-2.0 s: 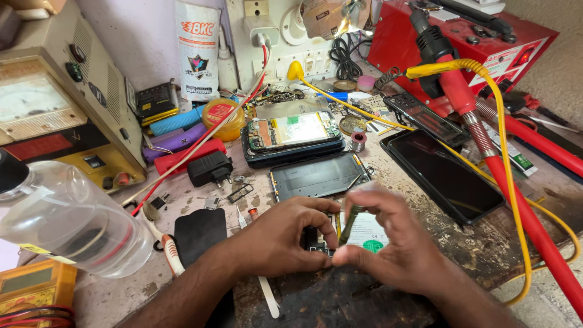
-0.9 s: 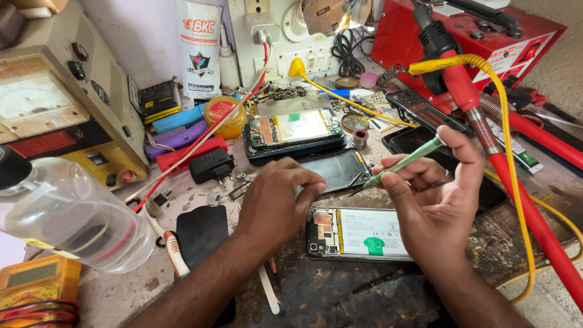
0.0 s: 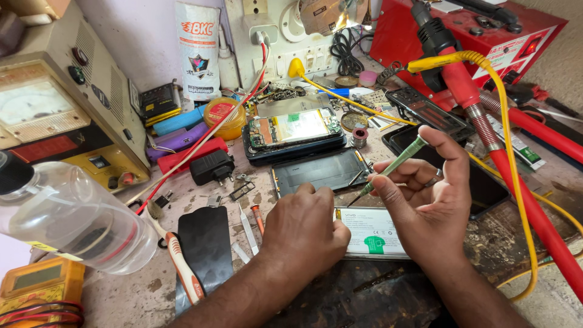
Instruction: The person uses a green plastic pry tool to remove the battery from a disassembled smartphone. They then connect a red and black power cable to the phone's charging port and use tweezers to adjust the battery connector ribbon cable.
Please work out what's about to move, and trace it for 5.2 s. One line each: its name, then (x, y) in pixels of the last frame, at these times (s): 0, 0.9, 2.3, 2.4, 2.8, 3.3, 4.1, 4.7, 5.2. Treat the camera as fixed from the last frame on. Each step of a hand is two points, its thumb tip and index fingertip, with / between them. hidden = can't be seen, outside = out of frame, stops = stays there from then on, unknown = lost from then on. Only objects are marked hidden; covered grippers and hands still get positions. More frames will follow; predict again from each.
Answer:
green precision screwdriver: (390, 169) (388, 169) (354, 210) (353, 208) (347, 225) (346, 225) (346, 212) (346, 199) (354, 199)
opened smartphone with white battery and green pull tab: (369, 233) (365, 233) (371, 229) (371, 229) (368, 228) (370, 225) (372, 226) (372, 217) (379, 220)
left hand: (334, 223)/(321, 214) (301, 187)/(302, 180) (331, 265)/(328, 185) (330, 264)/(328, 190) (328, 265)/(328, 230) (329, 261)/(329, 243) (336, 248)/(330, 228) (340, 251)/(339, 213) (349, 248)/(343, 223)
right hand: (377, 181)/(423, 134) (375, 182)/(421, 134) (351, 230)/(365, 176) (353, 230)/(365, 179) (350, 250)/(354, 207) (341, 243)/(353, 199) (349, 226)/(355, 184) (342, 222)/(348, 179) (343, 217)/(357, 174)

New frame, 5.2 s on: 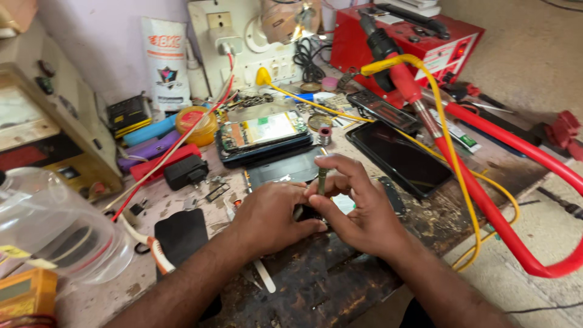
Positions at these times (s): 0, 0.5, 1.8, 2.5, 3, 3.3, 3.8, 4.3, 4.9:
green precision screwdriver: (322, 184) (327, 183) (352, 151) (321, 182) (309, 188) (317, 179) (308, 191) (313, 189) (314, 186)
left hand: (322, 232)/(315, 210) (325, 230)/(321, 207) (291, 175)/(290, 174) (300, 231)/(296, 163) (309, 234)/(296, 164) (309, 237)/(308, 183) (305, 239)/(299, 220) (305, 237)/(302, 221) (304, 237)/(302, 216)
right hand: (314, 202)/(322, 161) (321, 199)/(327, 156) (341, 163)/(378, 119) (317, 199)/(333, 148) (304, 212)/(311, 161) (312, 197)/(317, 153) (312, 210)/(308, 173) (316, 204)/(317, 162) (309, 208)/(320, 156)

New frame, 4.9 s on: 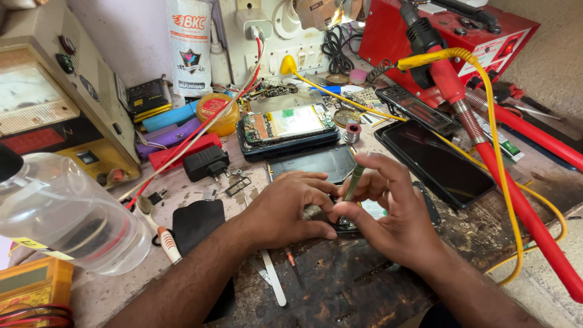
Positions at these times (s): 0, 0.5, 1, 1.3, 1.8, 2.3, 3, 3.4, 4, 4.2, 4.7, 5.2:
green precision screwdriver: (351, 189) (373, 166) (348, 181) (340, 190) (342, 192) (345, 194) (347, 186) (353, 185) (350, 184) stops
left hand: (333, 241)/(332, 218) (324, 194)/(319, 187) (313, 187)/(322, 180) (320, 209)/(329, 200) (328, 217)/(329, 204) (335, 237)/(333, 209) (331, 236)/(331, 212) (331, 236)/(334, 214) (332, 242)/(329, 211) stops
right hand: (342, 211)/(360, 156) (362, 183)/(398, 136) (339, 200)/(360, 148) (341, 204)/(347, 157) (341, 207)/(349, 161) (339, 207)/(351, 167) (334, 207)/(358, 153) (350, 200)/(371, 152) (348, 201)/(364, 151) (348, 201)/(364, 150) (338, 205)/(361, 155) (338, 205)/(357, 149)

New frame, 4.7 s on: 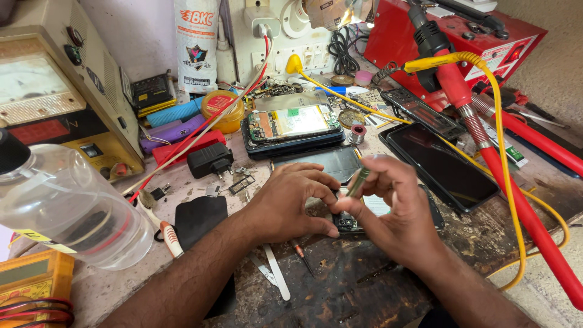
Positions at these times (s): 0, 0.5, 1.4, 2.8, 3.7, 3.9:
green precision screwdriver: (353, 189) (353, 184) (361, 175) (355, 179) (358, 178) (362, 172)
left hand: (334, 238)/(331, 210) (332, 238)/(331, 211) (323, 178)/(322, 173) (332, 222)/(333, 198) (330, 220)/(336, 210) (336, 216)/(335, 206)
right hand: (343, 203)/(369, 154) (342, 204)/(364, 148) (353, 191)/(379, 140) (346, 201)/(371, 147) (356, 192)/(375, 145) (360, 189)/(384, 139)

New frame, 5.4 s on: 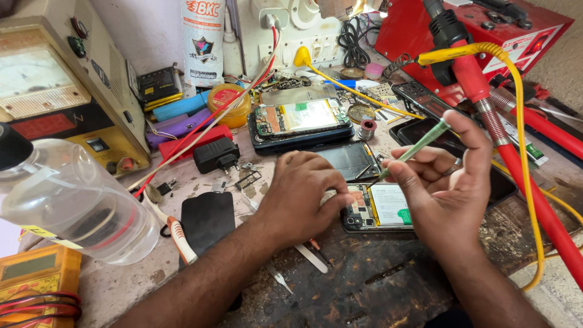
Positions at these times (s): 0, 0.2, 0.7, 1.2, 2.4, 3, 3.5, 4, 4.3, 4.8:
green precision screwdriver: (410, 153) (406, 153) (431, 148) (427, 145) (358, 159) (388, 150) (398, 173) stops
left hand: (351, 200)/(340, 196) (356, 212)/(353, 207) (317, 176)/(320, 177) (356, 213)/(353, 210) (387, 253)/(350, 227) (382, 243)/(351, 221) (375, 234)/(354, 210) (377, 232)/(357, 205) stops
right hand: (394, 167)/(448, 120) (390, 168)/(442, 117) (410, 159)/(475, 117) (416, 156)/(454, 105) (359, 192)/(372, 160) (381, 161)/(388, 143) (411, 220)/(405, 205) (407, 229)/(412, 219) (408, 231)/(414, 212) (405, 231)/(408, 208)

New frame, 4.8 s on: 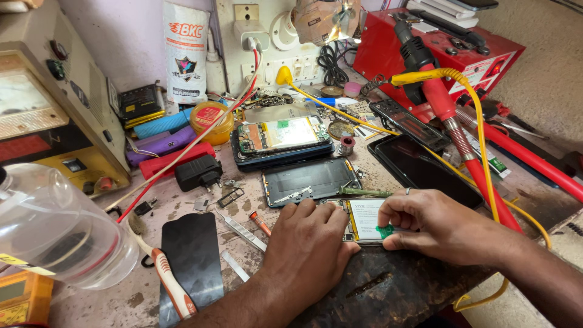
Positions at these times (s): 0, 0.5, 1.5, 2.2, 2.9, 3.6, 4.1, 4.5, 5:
left hand: (356, 249)/(339, 222) (362, 257)/(341, 222) (361, 253)/(338, 224) (361, 254)/(338, 231) (361, 255)/(338, 232) (360, 255)/(338, 231) (358, 256)/(337, 235) (359, 260)/(338, 231) (367, 267)/(340, 224)
right hand: (383, 247)/(386, 225) (389, 243)/(390, 234) (389, 240)/(388, 225) (387, 237)/(387, 220) (389, 238)/(388, 220) (388, 236)/(389, 221) (389, 234)/(393, 225) (385, 237)/(383, 212) (387, 262)/(385, 230)

